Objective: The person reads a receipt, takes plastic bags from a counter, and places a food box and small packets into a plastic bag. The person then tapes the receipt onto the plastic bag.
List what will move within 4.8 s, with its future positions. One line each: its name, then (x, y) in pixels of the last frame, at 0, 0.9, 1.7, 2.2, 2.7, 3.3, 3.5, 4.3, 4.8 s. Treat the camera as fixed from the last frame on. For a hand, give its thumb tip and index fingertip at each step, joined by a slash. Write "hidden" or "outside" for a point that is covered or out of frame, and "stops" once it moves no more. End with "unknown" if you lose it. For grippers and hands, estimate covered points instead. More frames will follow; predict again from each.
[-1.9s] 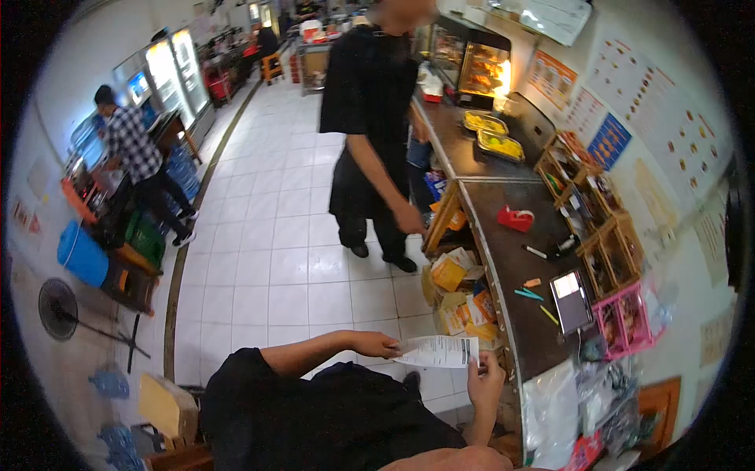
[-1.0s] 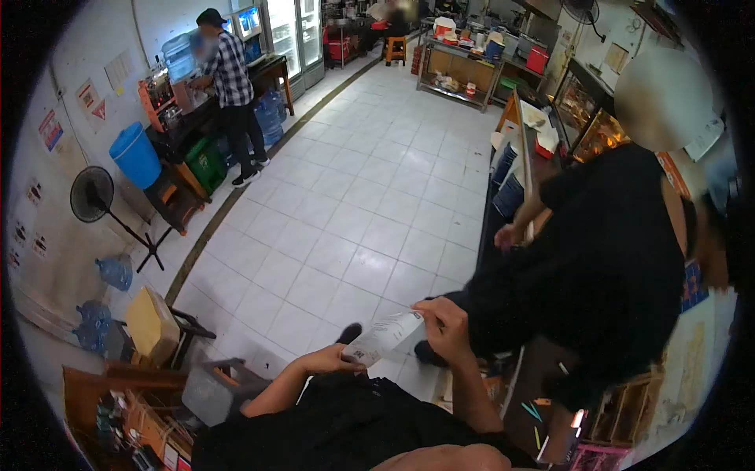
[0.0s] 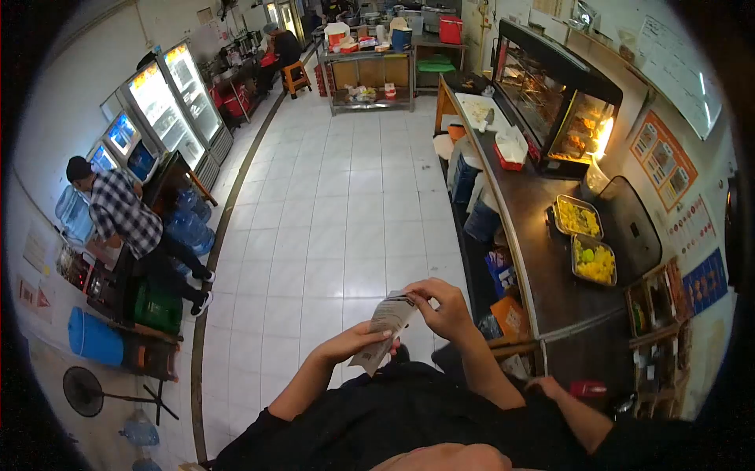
white paper receipt: (386, 330) (400, 141) (428, 80) (449, 63) (516, 41) (505, 32) stops
left hand: (389, 334)/(399, 333) (390, 139)/(391, 142) (422, 65)/(425, 69) (409, 60)/(412, 65) (430, 54)/(432, 58) (450, 56)/(453, 61) (451, 55)/(455, 60) (417, 77)/(418, 80) (460, 52)/(457, 62)
right hand: (413, 297)/(409, 291) (413, 108)/(417, 104) (431, 60)/(432, 60) (454, 47)/(454, 46) (520, 26)/(524, 28) (505, 22)/(508, 21) (507, 22)/(512, 21) (487, 49)/(488, 51) (463, 45)/(458, 50)

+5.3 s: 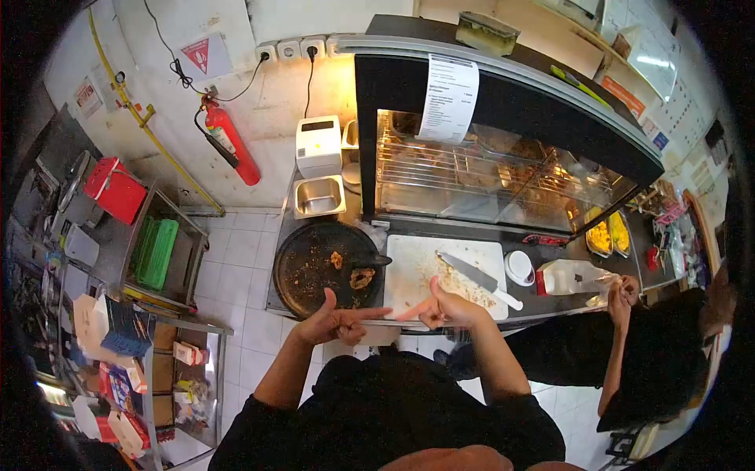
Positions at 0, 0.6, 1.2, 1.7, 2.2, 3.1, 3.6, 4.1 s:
left hand: (330, 290)/(389, 320) (241, 364)/(296, 402) (254, 405)/(306, 421) (395, 431)/(429, 446) (457, 455)/outside (342, 446)/(376, 448) outside (291, 416)/(285, 411)
right hand: (441, 274)/(401, 307) (340, 379)/(296, 389) (333, 431)/(296, 439) (464, 464)/(413, 470) (514, 463)/(467, 469) (515, 305)/(489, 297) (366, 451)/(371, 449) outside

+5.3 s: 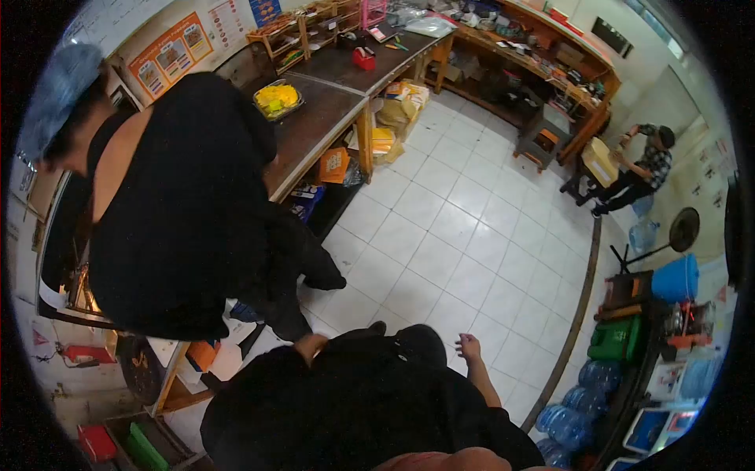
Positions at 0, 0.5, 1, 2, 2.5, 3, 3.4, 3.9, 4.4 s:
red tape dispenser: (363, 58) (363, 58) (363, 58) (364, 58) (353, 63) (321, 75) (319, 66) stops
left hand: (323, 348)/(324, 346) (397, 221)/(395, 223) (384, 223)/(388, 242) (377, 60)/(359, 60) (366, 59)/(352, 60) (337, 62)/(326, 68) (342, 54)/(334, 59) (428, 18)/(423, 14) (437, 11)/(434, 8)
right hand: (459, 334)/(457, 336) (498, 285)/(497, 287) (464, 158)/(464, 160) (486, 163)/(486, 168) (484, 93)/(486, 97) (446, 78)/(445, 80) (448, 49)/(447, 50) (430, 12)/(429, 9) (418, 4)/(418, 4)

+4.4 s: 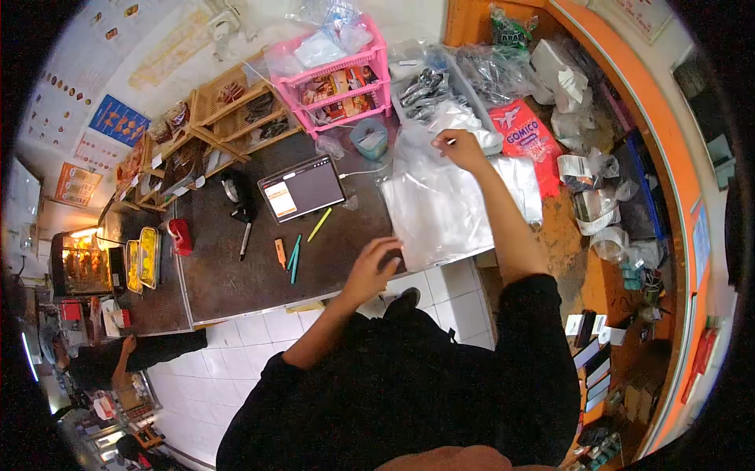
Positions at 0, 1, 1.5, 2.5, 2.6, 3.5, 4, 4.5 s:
clear plastic bag: (431, 194) (281, 297) (265, 272) (430, 205) stops
clear plastic bag: hidden hidden hidden (508, 187) (508, 187) (514, 193) (628, 212) (492, 210)
left hand: (399, 263)/(403, 244) (255, 324)/(269, 293) (263, 300)/(270, 277) (414, 215)/(400, 224) (428, 201)/(416, 207) (515, 203)/(525, 190) (516, 197)/(514, 184) (516, 179)/(511, 183)
right hand: (437, 146)/(440, 146) (240, 313)/(244, 309) (271, 277)/(275, 270) (516, 205)/(518, 205) (516, 205)/(516, 205) (534, 196)/(534, 194) (674, 206)/(668, 203) (532, 177)/(525, 183)

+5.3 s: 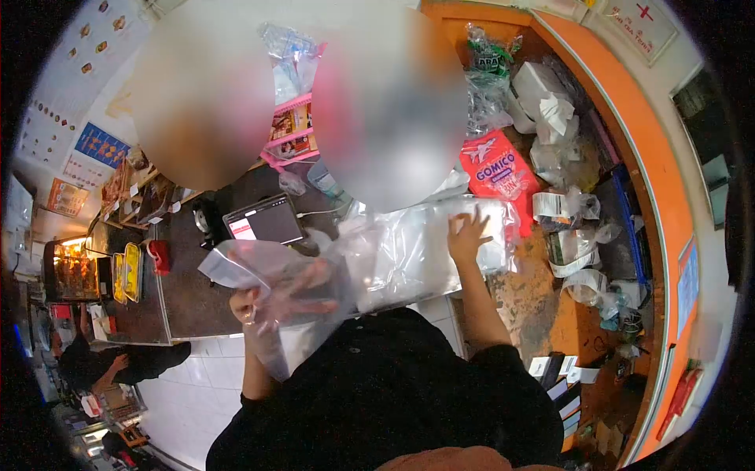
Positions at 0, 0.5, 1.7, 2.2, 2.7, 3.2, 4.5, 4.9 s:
clear plastic bag: (287, 294) (254, 334) (257, 377) (387, 421) (401, 431) (370, 364) (373, 392) (419, 420)
left hand: (243, 300)/(259, 254) (199, 364)/(190, 332) (255, 393)/(258, 377) (391, 454)/(393, 448) (395, 445)/(394, 445) (356, 366)/(362, 374) (353, 370)/(361, 373) (376, 416)/(382, 411)
right hand: (451, 220)/(460, 220) (286, 326)/(286, 328) (258, 398)/(263, 393) (391, 458)/(397, 453) (393, 460)/(390, 461) (380, 419)/(386, 412) (401, 428)/(413, 431) (468, 460)/(454, 468)

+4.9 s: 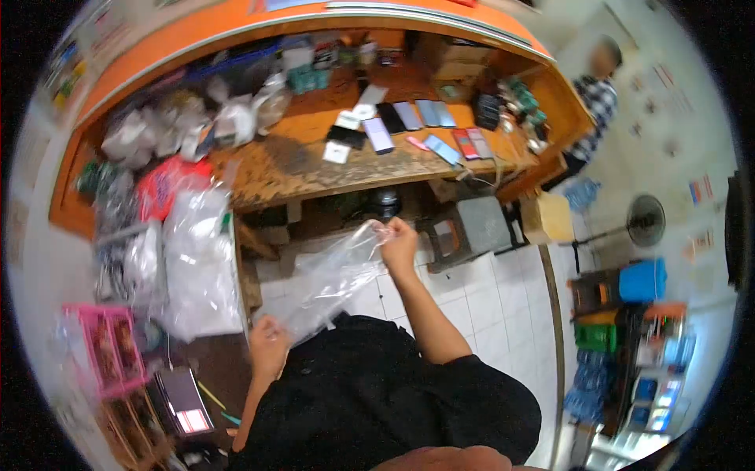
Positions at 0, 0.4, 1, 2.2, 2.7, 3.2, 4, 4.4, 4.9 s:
clear plastic bag: (330, 283) (361, 300) (374, 277) (459, 105) (482, 81) (498, 64) (483, 69) (482, 61) (457, 75)
left hand: (290, 330)/(283, 323) (172, 439)/(147, 407) outside outside/(524, 3) unknown
right hand: (372, 222)/(388, 239) (388, 264)/(397, 265) (369, 283)/(373, 279) (466, 103)/(472, 106) unknown

